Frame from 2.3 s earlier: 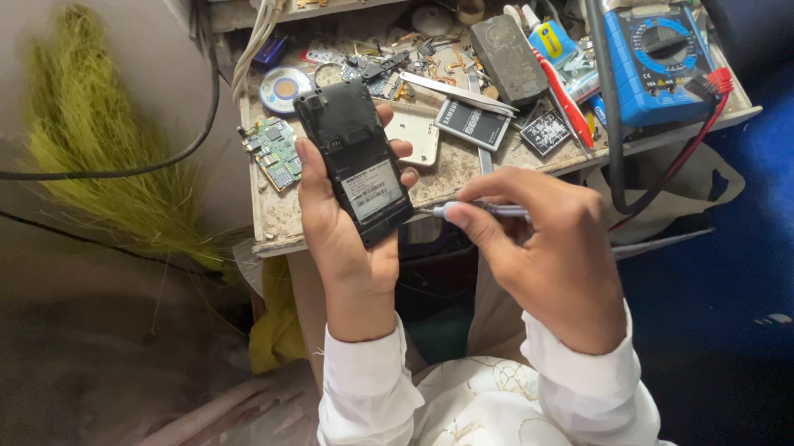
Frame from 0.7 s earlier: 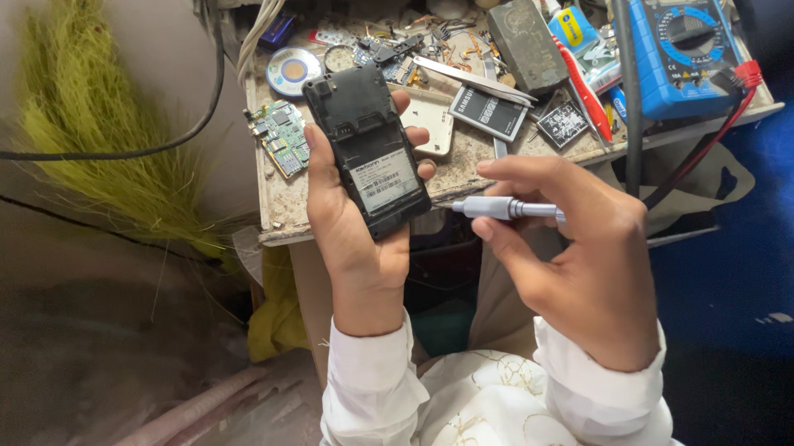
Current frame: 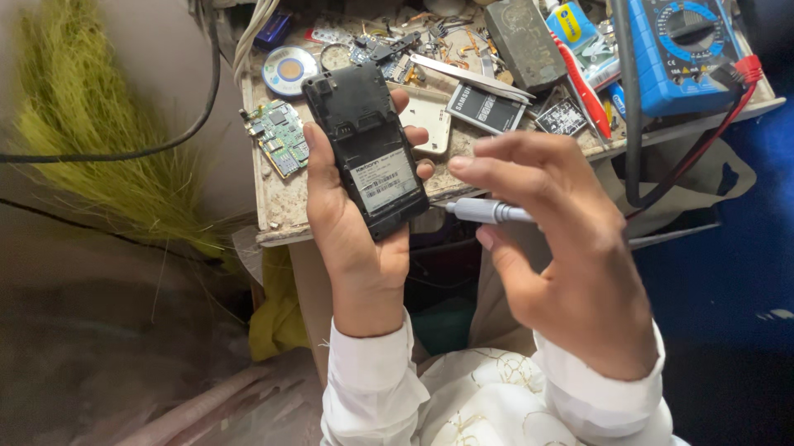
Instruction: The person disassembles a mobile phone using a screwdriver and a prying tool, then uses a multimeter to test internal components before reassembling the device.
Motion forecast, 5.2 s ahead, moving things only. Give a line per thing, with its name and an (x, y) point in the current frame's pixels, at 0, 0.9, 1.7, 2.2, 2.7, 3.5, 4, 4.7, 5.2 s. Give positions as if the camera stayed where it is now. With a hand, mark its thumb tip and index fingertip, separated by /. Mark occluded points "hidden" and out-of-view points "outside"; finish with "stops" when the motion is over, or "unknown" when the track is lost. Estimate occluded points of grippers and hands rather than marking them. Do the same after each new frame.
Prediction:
black mobile phone: (366, 151) (365, 152) (369, 158) (401, 161) (415, 162) (420, 165) (424, 165) (439, 166) (454, 164)
silver screwdriver: (499, 212) (528, 209) (550, 204) (627, 249) (578, 248) (594, 255) (585, 254) (567, 247) (561, 243)
left hand: (301, 133)/(360, 88) (296, 130)/(358, 86) (300, 138)/(363, 92) (330, 137)/(404, 105) (337, 130)/(410, 111) (344, 127)/(413, 126) (349, 131)/(414, 122) (375, 148)/(434, 143) (397, 143)/(448, 142)
right hand: (468, 232)/(454, 156) (492, 217)/(518, 142) (532, 201)/(561, 139) (615, 230)/(647, 202) (571, 236)/(602, 223) (585, 246)/(619, 236) (568, 245)/(605, 239) (541, 229)/(563, 237) (517, 243)/(539, 229)

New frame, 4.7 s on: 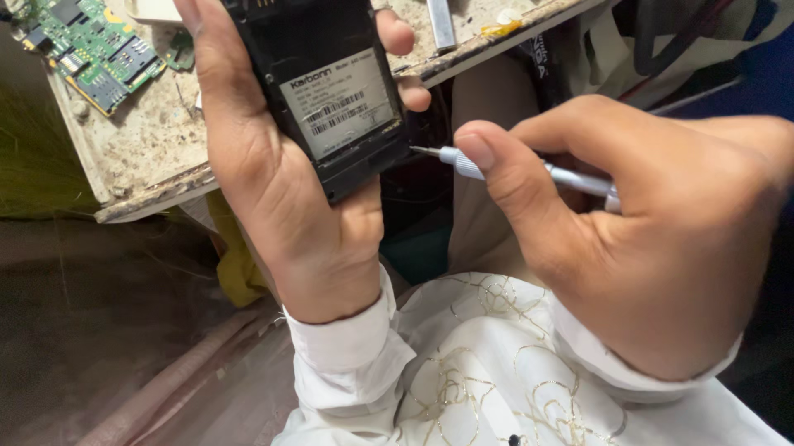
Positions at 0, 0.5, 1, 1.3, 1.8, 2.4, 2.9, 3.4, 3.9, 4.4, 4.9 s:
black mobile phone: (325, 72) (346, 65) (330, 73) (341, 72) (335, 73) (337, 75) (332, 87) (293, 110) (278, 102) (272, 111) (273, 123)
silver screwdriver: (527, 171) (517, 166) (523, 166) (535, 158) (535, 160) (582, 178) (628, 150) (574, 85) (552, 100) (570, 130) (566, 180)
left hand: (205, 54)/(305, 32) (233, 39)/(332, 29) (208, 36)/(301, 19) (223, 29)/(327, 30) (219, 26)/(310, 6) (220, 27)/(325, 24) (218, 42)/(333, 9) (183, 76)/outside (166, 76)/(276, 3) (143, 77)/(264, 9) (152, 86)/(321, 36)
right hand: (487, 149)/(522, 155) (455, 175)/(483, 149) (460, 185)/(491, 126) (474, 185)/(488, 109) (492, 183)/(496, 113) (519, 182)/(547, 146) (628, 174)/(620, 144) (547, 89)/(550, 70) (495, 116)/(531, 65) (529, 155)/(533, 136) (495, 201)/(477, 212)

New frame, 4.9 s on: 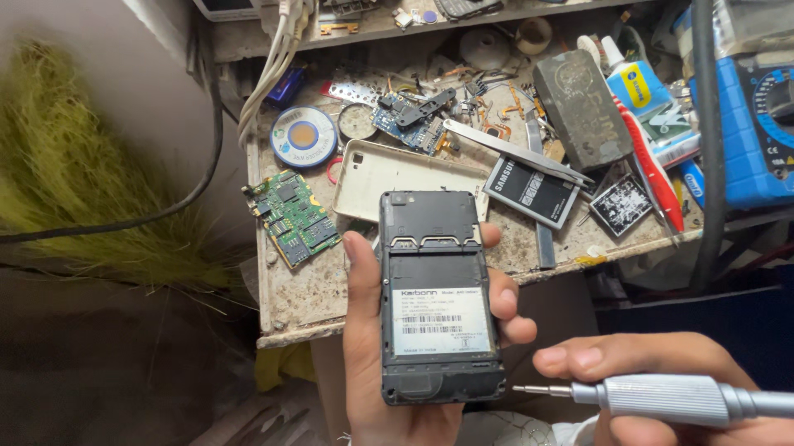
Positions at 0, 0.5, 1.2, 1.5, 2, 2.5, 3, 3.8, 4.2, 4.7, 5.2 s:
black mobile phone: (438, 295) (420, 278) (464, 338) (393, 261) (396, 215) (407, 206) (423, 211) (433, 223) (429, 212) (427, 203) (431, 209)
silver screwdriver: (682, 399) (677, 344) (597, 332) (706, 243) (614, 157) (585, 138) (534, 139) (551, 184) (510, 123) (498, 72) (511, 85)
left hand: (344, 244)/(488, 234) (322, 243)/(444, 207) (516, 334)/(368, 331) (382, 285)/(313, 162) (324, 200)/(402, 148) (350, 193)/(392, 143) (362, 200)/(411, 163) (379, 214)/(420, 170) (388, 206)/(408, 157) (404, 189)/(403, 145) (405, 188)/(402, 135)
right hand: (616, 398)/(589, 391) (589, 368)/(579, 348) (455, 357)/(480, 307) (627, 272)/(686, 121) (580, 188)/(770, 33) (531, 148)/(519, 137) (496, 133)/(480, 133) (509, 186)/(502, 168) (476, 117)/(496, 99) (466, 73)/(486, 52) (465, 115)/(501, 72)

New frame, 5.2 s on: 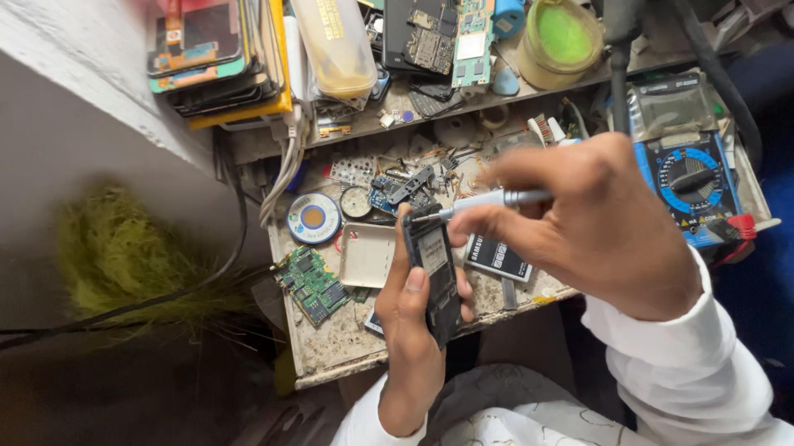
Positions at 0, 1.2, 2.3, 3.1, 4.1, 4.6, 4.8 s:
black mobile phone: (433, 275) (401, 302) (445, 336) (343, 350) (354, 342) (373, 340) (372, 344)
silver screwdriver: (490, 202) (436, 231) (523, 295) (533, 250) (481, 190) (473, 190) (473, 190)
flat metal prying tool: hidden hidden hidden hidden hidden (618, 240) (620, 213)
left hand: (414, 267)/(405, 208) (384, 302)/(368, 219) (425, 351)/(416, 243) (310, 378)/(315, 288) (324, 369)/(326, 283) (352, 364)/(349, 280) (344, 366)/(347, 286)
right hand: (459, 228)/(483, 186) (439, 267)/(450, 240) (504, 342)/(511, 322) (525, 275)/(533, 248) (528, 187)/(515, 173) (620, 268)/(630, 250) (621, 258)/(622, 243)

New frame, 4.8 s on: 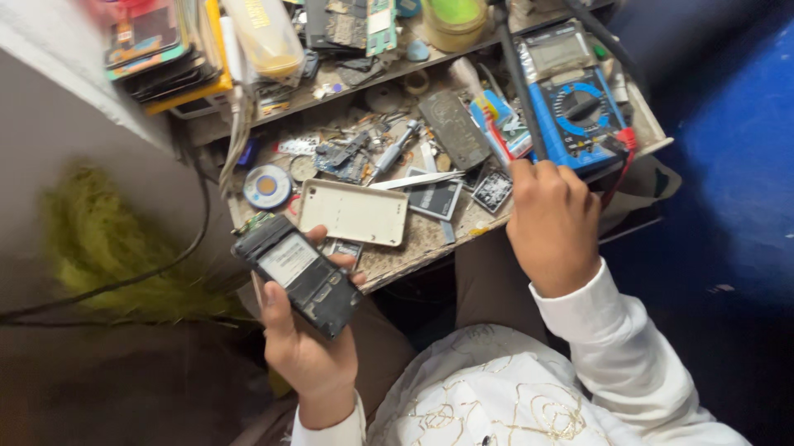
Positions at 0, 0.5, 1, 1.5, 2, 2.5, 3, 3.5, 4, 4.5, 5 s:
black mobile phone: (298, 275) (327, 276) (367, 272) (374, 279) (422, 276) (419, 288) (424, 320) (425, 344) (420, 340) (416, 328) (419, 308)
flat metal prying tool: (511, 151) (536, 169) (593, 222) (517, 273) (530, 258) (588, 304) (603, 234) (616, 249) (598, 247) (585, 221) (514, 144)
left hand: (266, 286)/(275, 232) (265, 278)/(321, 218) (383, 315)/(333, 225) (415, 326)/(338, 259) (398, 315)/(435, 235) (397, 341)/(432, 240) (378, 367)/(447, 270) (373, 372)/(456, 295) (360, 366)/(453, 298) (362, 361)/(445, 290) (369, 340)/(446, 284)
right hand: (521, 190)/(518, 176) (563, 207)/(557, 171) (529, 245)/(530, 239) (434, 252)/(428, 222) (465, 214)/(441, 176) (525, 257)/(502, 188) (546, 260)/(540, 238) (548, 296)/(545, 271) (527, 292)/(534, 270) (487, 265)/(508, 263) (469, 241)/(474, 226)

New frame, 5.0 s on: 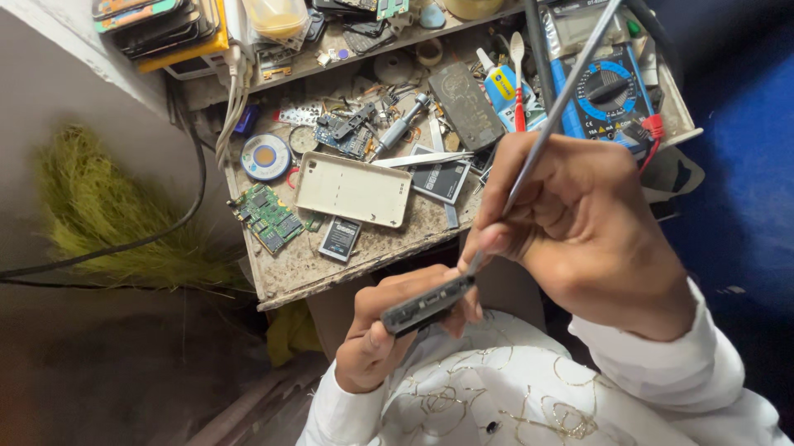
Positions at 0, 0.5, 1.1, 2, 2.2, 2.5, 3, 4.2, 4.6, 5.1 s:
black mobile phone: (428, 304) (424, 319) (409, 325) (418, 317) (425, 311) (422, 304) (424, 291) (443, 282) (458, 280) (450, 268)
flat metal prying tool: (546, 130) (535, 141) (629, 203) (639, 223) (605, 155) (542, 145) (599, 131) (621, 186) (608, 198) (573, 184)
left hand: (373, 335)/(457, 279) (370, 337)/(459, 289) (367, 357)/(448, 296) (368, 348)/(453, 308) (369, 333)/(464, 313) (362, 304)/(470, 300) (367, 302)/(466, 286) (387, 273)/(488, 254) (399, 272)/(493, 248) (392, 252)/(481, 234)
right hand: (486, 235)/(494, 220) (481, 248)/(495, 242) (512, 270)/(523, 253) (508, 266)/(532, 265) (507, 239)/(525, 239) (492, 224)/(500, 226) (493, 214)/(514, 212) (535, 211)/(536, 216) (553, 192)/(537, 212) (526, 175)/(512, 196)

